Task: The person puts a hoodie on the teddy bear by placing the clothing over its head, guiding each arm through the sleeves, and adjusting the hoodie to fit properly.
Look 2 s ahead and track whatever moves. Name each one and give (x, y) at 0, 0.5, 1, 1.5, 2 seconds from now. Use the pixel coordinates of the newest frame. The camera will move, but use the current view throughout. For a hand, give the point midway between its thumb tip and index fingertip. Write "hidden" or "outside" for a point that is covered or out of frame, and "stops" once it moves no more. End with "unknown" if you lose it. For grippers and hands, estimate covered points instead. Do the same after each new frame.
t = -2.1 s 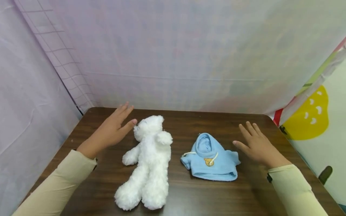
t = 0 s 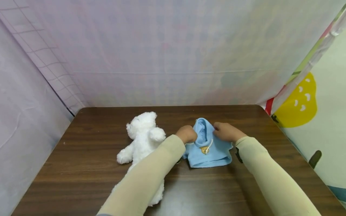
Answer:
small light blue hoodie: (207, 146) (209, 132) (204, 126) (198, 116) hidden
right hand: (218, 131) (221, 121) (219, 123) (218, 111) unknown

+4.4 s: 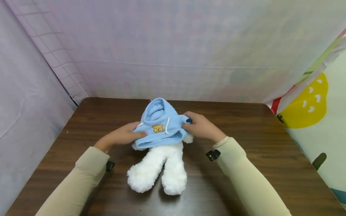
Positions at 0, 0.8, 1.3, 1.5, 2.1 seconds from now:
white teddy bear: (163, 150) (177, 158) stops
small light blue hoodie: (159, 125) (174, 131) (175, 130) (175, 131) hidden
left hand: (154, 130) (164, 129) (160, 130) (160, 132) unknown
right hand: (185, 122) (202, 125) stops

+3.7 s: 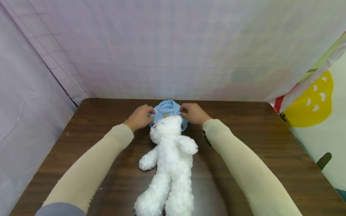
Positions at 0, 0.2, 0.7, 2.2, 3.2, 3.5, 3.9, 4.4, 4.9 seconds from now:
white teddy bear: (172, 160) (172, 160) (172, 160) (175, 163) (180, 161) (179, 157) (179, 155) stops
small light blue hoodie: (168, 112) (167, 111) (166, 112) (170, 116) (173, 118) (173, 116) (174, 115) (174, 115) (174, 120)
left hand: (159, 116) (159, 124) (159, 126) (161, 128) (168, 136) (167, 133) (167, 131) (171, 131) (171, 134)
right hand: (186, 113) (184, 123) (186, 120) (185, 124) (188, 126) (191, 126) (189, 129) stops

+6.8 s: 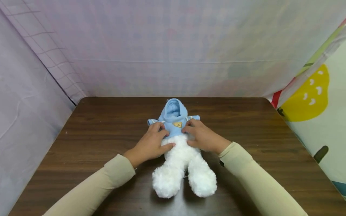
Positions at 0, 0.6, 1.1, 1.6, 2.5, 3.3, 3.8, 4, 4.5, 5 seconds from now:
white teddy bear: (180, 149) (180, 150) (181, 151) (181, 151) (180, 155) (179, 153) (181, 155) (184, 156) (184, 155) (194, 153)
small light blue hoodie: (174, 121) (175, 122) (175, 124) (177, 125) (178, 125) (177, 127) (178, 125) (178, 125) (175, 124) (181, 114)
left hand: (176, 139) (178, 138) (178, 139) (179, 139) (184, 147) (184, 149) (184, 148) (184, 149) (184, 145) (189, 140)
right hand: (189, 136) (188, 136) (190, 136) (191, 137) (188, 145) (187, 145) (190, 143) (199, 137) (199, 139) (205, 130)

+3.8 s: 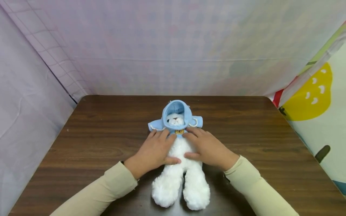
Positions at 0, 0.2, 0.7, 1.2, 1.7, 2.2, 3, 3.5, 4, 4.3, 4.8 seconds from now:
white teddy bear: (180, 154) (182, 155) (182, 153) (192, 152) (199, 151) (192, 152) (180, 152) stops
small light blue hoodie: (177, 124) (176, 124) (173, 123) (179, 113) (181, 112) (177, 114) (162, 118) (167, 114) (170, 112) (171, 113) (172, 119)
left hand: (182, 147) (182, 148) (182, 144) (187, 139) (192, 137) (180, 128) (170, 139) (179, 136) (178, 130) (178, 131) (179, 137)
right hand: (189, 142) (197, 136) (198, 138) (203, 130) (199, 129) (193, 133) (191, 137) (190, 136) (185, 129) (186, 130) (187, 136)

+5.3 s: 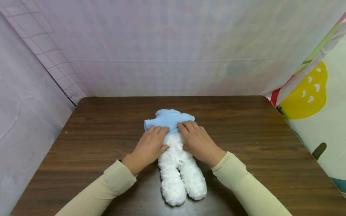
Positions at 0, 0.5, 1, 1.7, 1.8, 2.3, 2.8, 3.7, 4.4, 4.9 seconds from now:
small light blue hoodie: (170, 121) (170, 121) (171, 121) (174, 127) (174, 127) (175, 128) (175, 125) (175, 123) (176, 126) (176, 126)
left hand: (174, 138) (173, 138) (174, 141) (172, 144) (170, 143) (173, 149) (172, 144) stops
right hand: (185, 134) (185, 136) (184, 137) (187, 141) (187, 141) (185, 146) (188, 143) (191, 137) (193, 145) (188, 139)

